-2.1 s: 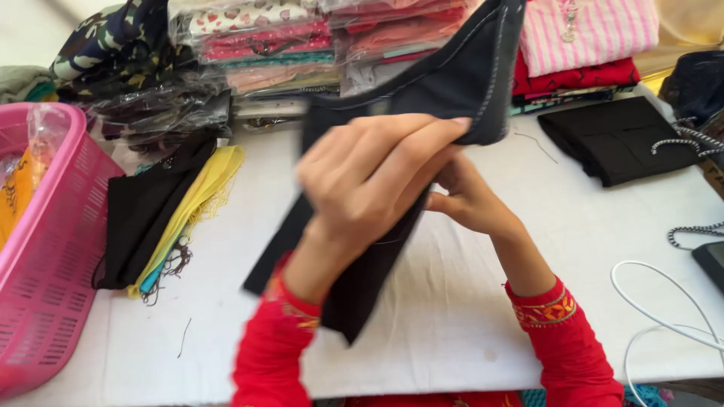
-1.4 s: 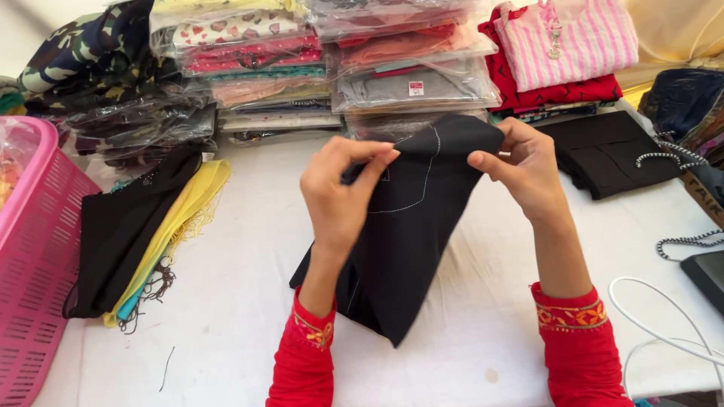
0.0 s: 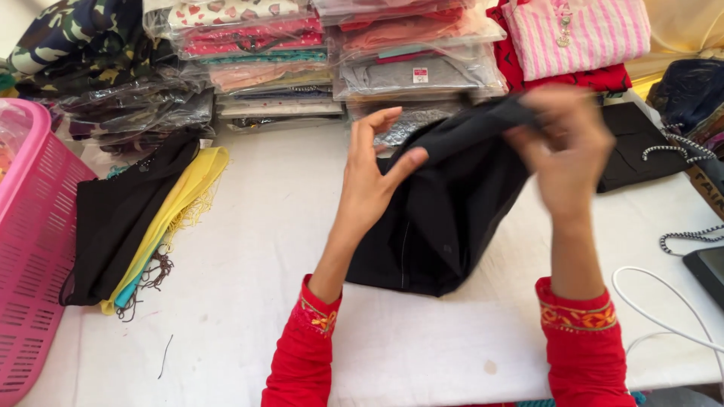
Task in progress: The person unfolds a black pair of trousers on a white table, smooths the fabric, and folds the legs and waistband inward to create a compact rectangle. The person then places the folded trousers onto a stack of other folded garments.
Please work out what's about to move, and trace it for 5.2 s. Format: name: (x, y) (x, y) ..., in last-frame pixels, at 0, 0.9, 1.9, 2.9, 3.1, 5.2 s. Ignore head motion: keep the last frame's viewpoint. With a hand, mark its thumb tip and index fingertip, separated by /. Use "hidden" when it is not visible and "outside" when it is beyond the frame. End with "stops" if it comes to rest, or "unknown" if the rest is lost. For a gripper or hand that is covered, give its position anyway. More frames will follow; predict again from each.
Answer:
black garment with white stitching: (447, 203) (474, 206) (472, 181) (478, 181) (438, 199) (378, 212)
left hand: (418, 147)/(399, 117) (319, 157)/(311, 148) (461, 190)/(413, 124) (428, 155)/(430, 156) (409, 139)/(415, 141) (161, 153)/(138, 129)
right hand: (509, 125)/(527, 104) (680, 95)/(688, 80) (556, 133)/(559, 111) (610, 121)/(655, 83) (505, 158)/(533, 96) unknown

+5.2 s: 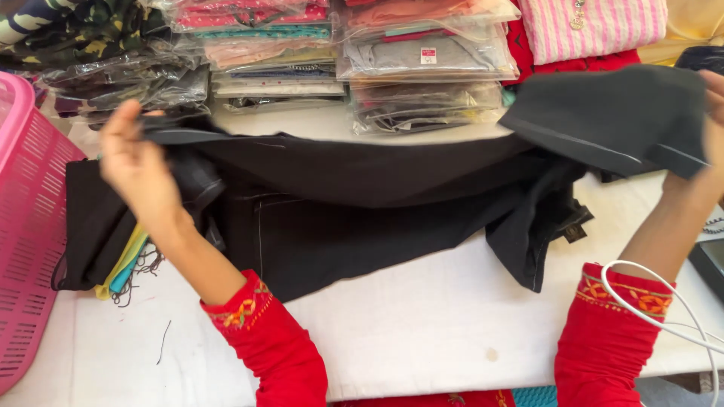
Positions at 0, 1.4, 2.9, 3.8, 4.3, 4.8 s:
black garment with white stitching: (379, 203) (421, 192) (422, 161) (409, 184) (392, 79) (363, 192)
left hand: (145, 138)/(117, 111) (347, 138)/(334, 124) (333, 162)/(337, 143) (248, 164)/(234, 158) (197, 60)/(175, 25) (201, 270)/(226, 260)

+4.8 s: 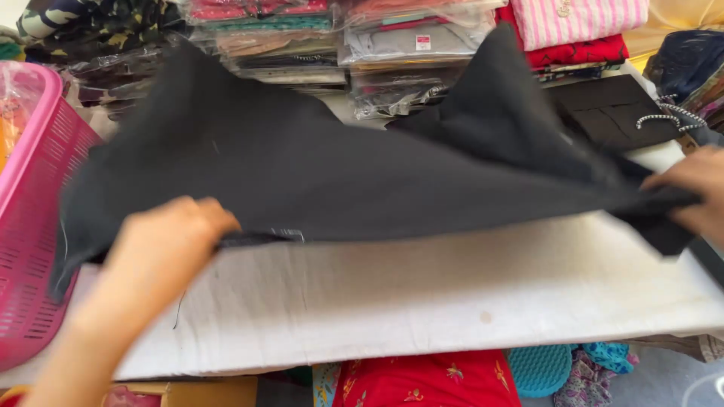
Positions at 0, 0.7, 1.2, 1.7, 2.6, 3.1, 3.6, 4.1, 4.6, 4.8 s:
black garment with white stitching: (356, 175) (388, 232) (396, 220) (390, 222) (388, 209) (391, 189) (381, 198) (371, 209) (373, 205) (375, 214)
left hand: (206, 243)/(229, 234) (308, 134)/(287, 111) (312, 140)/(303, 140) (324, 141)/(307, 128) (295, 114)/(290, 109) (280, 90)/(267, 87) (343, 227)/(339, 195) (326, 343)/(324, 311) (262, 327)/(274, 308) (221, 352)/(244, 328)

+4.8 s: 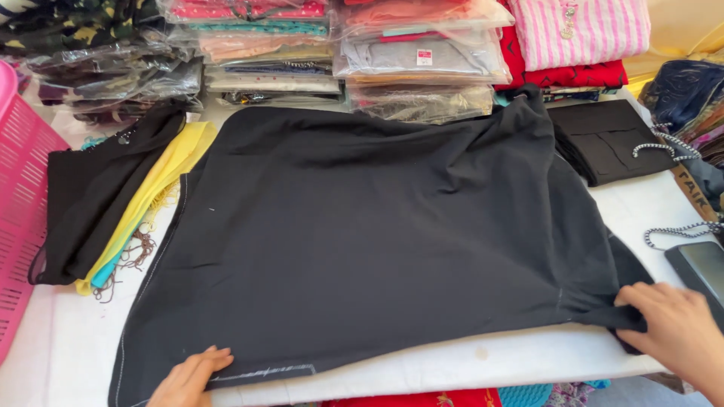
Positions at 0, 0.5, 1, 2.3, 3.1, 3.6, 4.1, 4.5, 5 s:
black garment with white stitching: (368, 237) (372, 237) (378, 243) (380, 232) (394, 195) (382, 198) (386, 207) stops
left hand: (192, 384)/(220, 356) (162, 385)/(186, 343) (166, 395)/(188, 337) (299, 366)/(307, 345) (200, 285)/(123, 262) (130, 261)/(123, 262) (141, 234)/(111, 209) (276, 252)/(270, 236) (303, 246)/(296, 233)
right hand: (619, 331)/(623, 306) (624, 341)/(619, 305) (650, 374)/(675, 356) (680, 292)/(660, 269) (618, 248)/(617, 231) (611, 251)/(625, 250) (641, 257)/(656, 231) (553, 254)/(560, 227) (534, 254)/(529, 223)

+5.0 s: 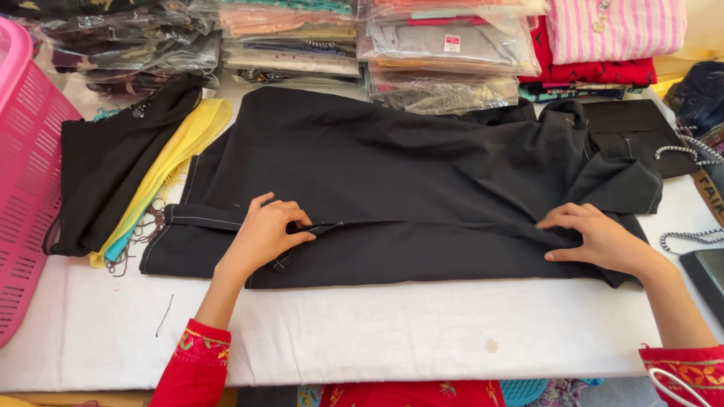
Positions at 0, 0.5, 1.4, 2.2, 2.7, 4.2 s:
black garment with white stitching: (402, 201) (402, 191) (406, 192) (404, 219) stops
left hand: (313, 237)/(306, 222) (300, 206)/(286, 194) (303, 263)/(324, 235) (258, 220)/(241, 219) (603, 222)/(598, 196) (708, 109)/(707, 101)
right hand: (547, 258)/(544, 226) (539, 230)/(554, 211) (605, 270)/(640, 264) (651, 300)/(643, 279) (619, 280)/(624, 271) (579, 265)/(610, 238)

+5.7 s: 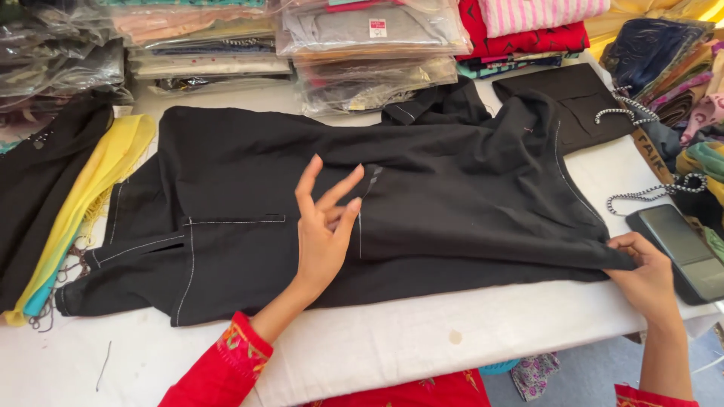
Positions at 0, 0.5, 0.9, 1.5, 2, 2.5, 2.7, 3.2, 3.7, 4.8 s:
black garment with white stitching: (373, 209) (368, 206) (363, 209) (363, 209) (363, 209) (363, 209) (363, 209) (361, 209) (362, 207) (357, 231)
left hand: (357, 204)/(321, 164) (369, 245)/(330, 190) (326, 231)/(319, 205) (328, 238)/(324, 209) (187, 230)/(158, 194) (213, 212)/(201, 180) (221, 140)/(227, 108) (243, 134)/(253, 93) (217, 133)/(209, 119) (160, 233)/(175, 194)
right hand: (597, 261)/(606, 251) (618, 252)/(623, 254) (626, 256)/(630, 213) (456, 243)/(454, 200) (457, 250)/(450, 208) (480, 228)/(475, 188) (517, 137)/(509, 118) (478, 138)/(491, 111) (510, 98)/(512, 97) (542, 198)/(536, 153)

